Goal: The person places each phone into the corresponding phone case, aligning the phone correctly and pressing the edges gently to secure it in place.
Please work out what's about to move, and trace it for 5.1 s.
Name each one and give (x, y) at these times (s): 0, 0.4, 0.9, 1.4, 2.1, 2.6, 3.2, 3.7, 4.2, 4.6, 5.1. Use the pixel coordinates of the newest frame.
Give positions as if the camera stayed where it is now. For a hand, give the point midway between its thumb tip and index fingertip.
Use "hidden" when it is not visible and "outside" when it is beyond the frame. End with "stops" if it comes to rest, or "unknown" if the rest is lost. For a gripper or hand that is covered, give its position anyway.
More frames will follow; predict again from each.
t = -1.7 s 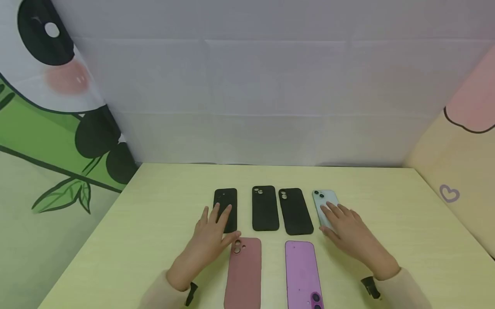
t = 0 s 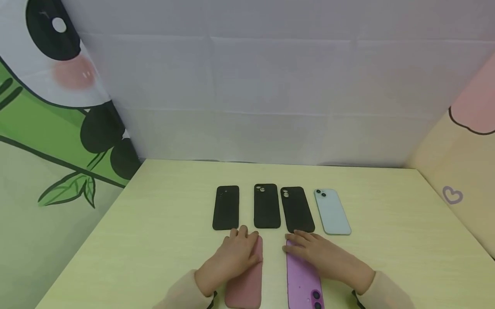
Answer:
purple phone: (305, 276) (305, 276) (305, 275) (302, 275) (301, 275) (300, 275) (299, 270) (301, 266) (304, 266) (307, 265) (310, 260)
left hand: (251, 245) (253, 247) (254, 249) (253, 250) (248, 253) (245, 246) (245, 241) (243, 238) (243, 241) (239, 243) (238, 242)
right hand: (291, 252) (292, 254) (293, 254) (293, 257) (295, 257) (296, 256) (300, 254) (301, 252) (301, 248) (302, 247) (306, 247)

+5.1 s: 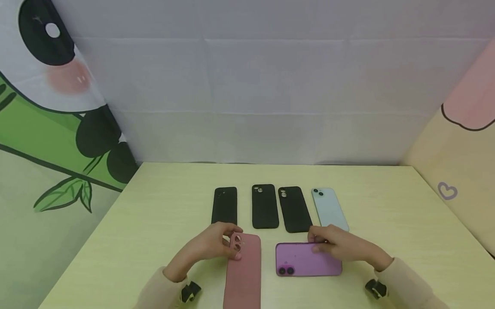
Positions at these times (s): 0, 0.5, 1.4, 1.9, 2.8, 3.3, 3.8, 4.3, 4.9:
pink phone case: (243, 272) (242, 272) (245, 257) (251, 236) (258, 231) (266, 229) (270, 230) (273, 230) (276, 231)
purple phone: (309, 259) (306, 253) (313, 225) (308, 221) (295, 223) (291, 225) (290, 226) (291, 227) (292, 230)
left hand: (236, 243) (235, 244) (232, 230) (232, 213) (241, 208) (247, 207) (249, 207) (252, 207) (255, 208)
right hand: (304, 246) (305, 240) (312, 216) (308, 212) (297, 216) (291, 216) (284, 218) (283, 220) (279, 220)

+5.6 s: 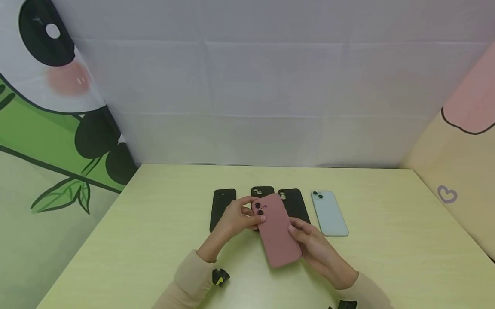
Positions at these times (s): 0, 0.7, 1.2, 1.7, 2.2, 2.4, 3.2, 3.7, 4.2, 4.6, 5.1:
pink phone case: (277, 230) (281, 227) (282, 224) (281, 228) (289, 222) (290, 219) stops
left hand: (257, 209) (259, 214) (259, 218) (260, 218) (269, 230) (271, 237) (274, 230) (273, 232) (268, 232) (266, 230) (270, 236)
right hand: (278, 222) (282, 219) (282, 218) (282, 222) (290, 218) (292, 217) (294, 212) (290, 211) (296, 199) (299, 197) (303, 199)

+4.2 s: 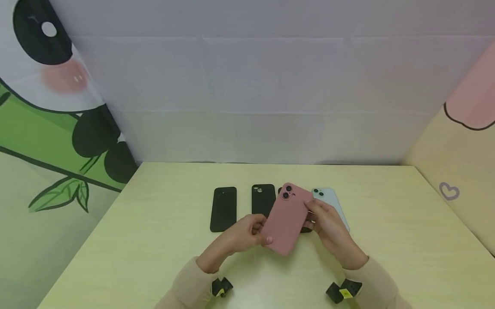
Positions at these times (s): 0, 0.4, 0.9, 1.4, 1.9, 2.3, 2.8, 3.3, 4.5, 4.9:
pink phone case: (287, 219) (287, 218) (289, 218) (284, 215) (280, 209) (279, 204) (281, 205) (280, 204) (282, 215) (283, 217)
left hand: (265, 234) (264, 232) (268, 238) (262, 232) (252, 217) (247, 208) (252, 206) (251, 207) (249, 208) (251, 214)

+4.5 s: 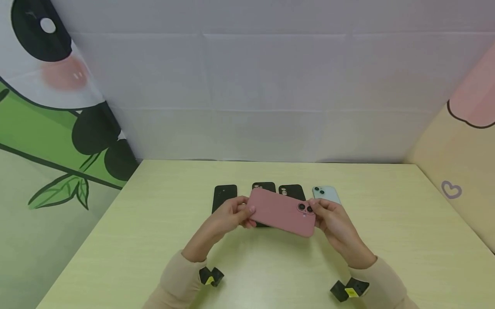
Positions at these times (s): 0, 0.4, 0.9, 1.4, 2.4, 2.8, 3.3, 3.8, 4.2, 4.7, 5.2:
pink phone case: (282, 213) (283, 215) (283, 212) (278, 215) (264, 225) (263, 227) (261, 239) (262, 248) (264, 241) (262, 244) (257, 261)
left hand: (249, 207) (250, 212) (251, 212) (244, 201) (241, 212) (239, 210) (242, 218) (248, 225) (246, 233) (237, 242) (233, 251)
right hand: (299, 202) (300, 204) (302, 198) (293, 211) (272, 234) (268, 236) (268, 230) (270, 227) (277, 226) (277, 237) (280, 260)

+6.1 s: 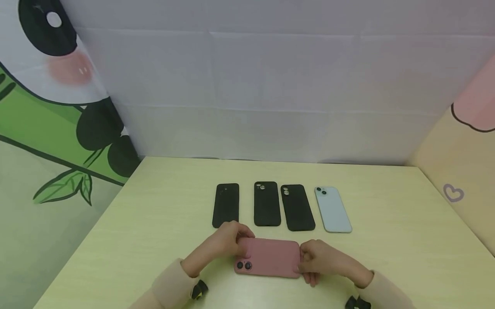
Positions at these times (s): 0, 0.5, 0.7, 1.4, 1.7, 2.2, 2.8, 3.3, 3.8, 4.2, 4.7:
left hand: (245, 246) (245, 255) (245, 257) (245, 256) (243, 240) (245, 215) (254, 200) (262, 201) (263, 205) (261, 205) (258, 203)
right hand: (290, 267) (290, 267) (291, 267) (291, 266) (293, 257) (291, 222) (310, 196) (320, 199) (320, 204) stops

